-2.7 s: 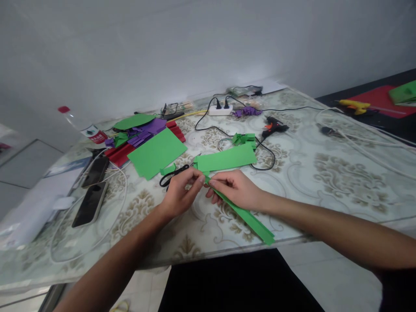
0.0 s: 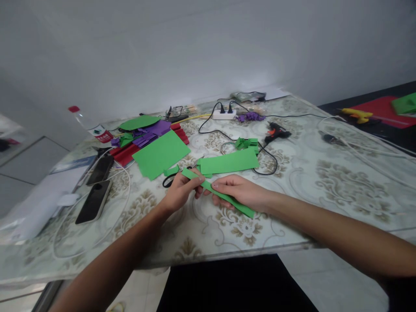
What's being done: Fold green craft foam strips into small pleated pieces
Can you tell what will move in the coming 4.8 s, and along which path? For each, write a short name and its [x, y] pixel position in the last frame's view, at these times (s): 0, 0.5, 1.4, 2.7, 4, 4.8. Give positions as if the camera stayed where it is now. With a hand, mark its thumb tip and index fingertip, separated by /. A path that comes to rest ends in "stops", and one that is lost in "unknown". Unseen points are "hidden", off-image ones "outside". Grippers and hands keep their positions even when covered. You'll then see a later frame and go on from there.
long green craft foam strip: [215, 191] [210, 190] [205, 183] [192, 172] [205, 180] [208, 185]
left hand: [204, 177]/[201, 186] [206, 181]/[202, 193] [201, 175]/[198, 178] [198, 171]/[194, 180] [206, 178]/[200, 187] [195, 170]/[191, 176]

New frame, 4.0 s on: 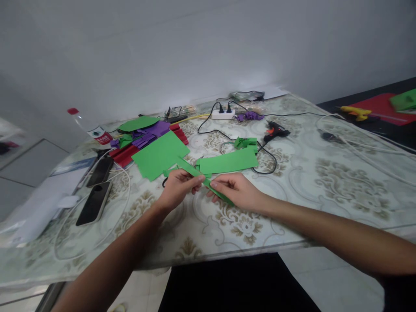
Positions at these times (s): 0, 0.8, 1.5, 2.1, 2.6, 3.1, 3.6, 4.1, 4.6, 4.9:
long green craft foam strip: [204, 180] [208, 185] [218, 198] [218, 200] [214, 195] [202, 182] stops
left hand: [205, 178]/[199, 187] [194, 170]/[190, 176] [196, 171]/[194, 174] [198, 172]/[196, 176] [206, 178]/[202, 186] [195, 169]/[194, 177] [210, 183]/[207, 188] [183, 160]/[180, 165] [206, 176]/[202, 179] [202, 175]/[197, 181]

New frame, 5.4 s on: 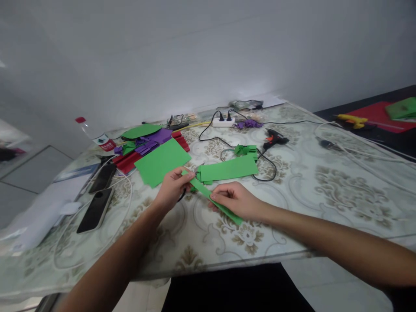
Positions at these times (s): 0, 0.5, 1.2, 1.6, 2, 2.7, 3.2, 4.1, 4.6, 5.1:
long green craft foam strip: [209, 195] [219, 214] [194, 183] [208, 195] [203, 189] [210, 197] [199, 186] [194, 184] [211, 195] [201, 187]
left hand: [195, 173]/[191, 177] [209, 186]/[203, 192] [183, 163]/[180, 170] [210, 184]/[205, 191] [185, 166]/[183, 175] [195, 172]/[190, 180] [183, 163]/[177, 173] [179, 163]/[173, 173] [194, 171]/[194, 179] [183, 165]/[177, 174]
right hand: [208, 196]/[210, 206] [208, 200]/[212, 214] [208, 197]/[210, 203] [206, 196]/[209, 208] [207, 193]/[212, 207] [206, 197]/[212, 210] [208, 194]/[213, 207] stops

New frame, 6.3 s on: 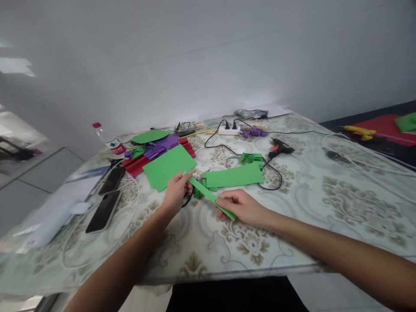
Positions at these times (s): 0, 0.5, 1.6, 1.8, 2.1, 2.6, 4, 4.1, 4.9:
long green craft foam strip: [209, 194] [209, 195] [211, 198] [211, 198] [211, 199] [211, 199] [213, 200] stops
left hand: [193, 171]/[188, 181] [193, 171]/[188, 181] [196, 174]/[194, 182] [196, 174]/[193, 182] [196, 174]/[193, 183] [197, 174]/[194, 183] [199, 174]/[195, 185] stops

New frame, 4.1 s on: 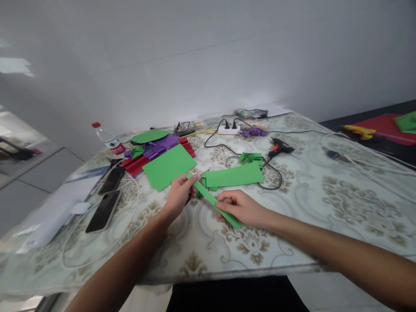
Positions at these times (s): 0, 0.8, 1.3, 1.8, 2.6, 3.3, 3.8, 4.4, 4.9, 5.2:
long green craft foam strip: [213, 200] [214, 201] [214, 202] [214, 202] [227, 213] [213, 190] [212, 193] [211, 191] [210, 190] [209, 187]
left hand: [200, 175]/[195, 184] [200, 175]/[196, 186] [201, 175]/[197, 186] [202, 175]/[197, 186] [216, 192]/[211, 196] [213, 194]/[214, 192] [215, 195]/[217, 192] [215, 192]/[216, 195] [216, 191]/[214, 196] [218, 189]/[214, 196]
right hand: [213, 204]/[218, 211] [213, 204]/[217, 211] [213, 204]/[217, 211] [213, 204]/[217, 210] [213, 202]/[219, 213] [217, 192]/[225, 206] [213, 201]/[217, 210] [215, 197]/[215, 203] [214, 196]/[218, 197] [214, 196]/[218, 196]

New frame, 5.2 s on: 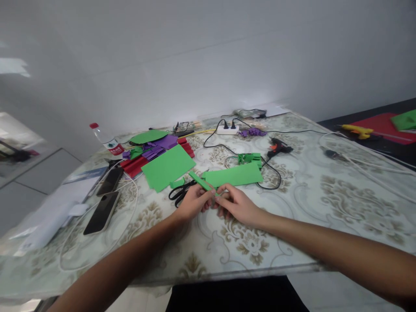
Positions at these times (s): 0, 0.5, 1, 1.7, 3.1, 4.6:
long green craft foam strip: [208, 187] [207, 179] [208, 182] [206, 184] [213, 192] [212, 197]
right hand: [214, 197]/[217, 196] [209, 199]/[214, 197] [213, 199]/[213, 199] [213, 200]/[220, 192] [218, 208]/[223, 198] [217, 218]/[210, 212]

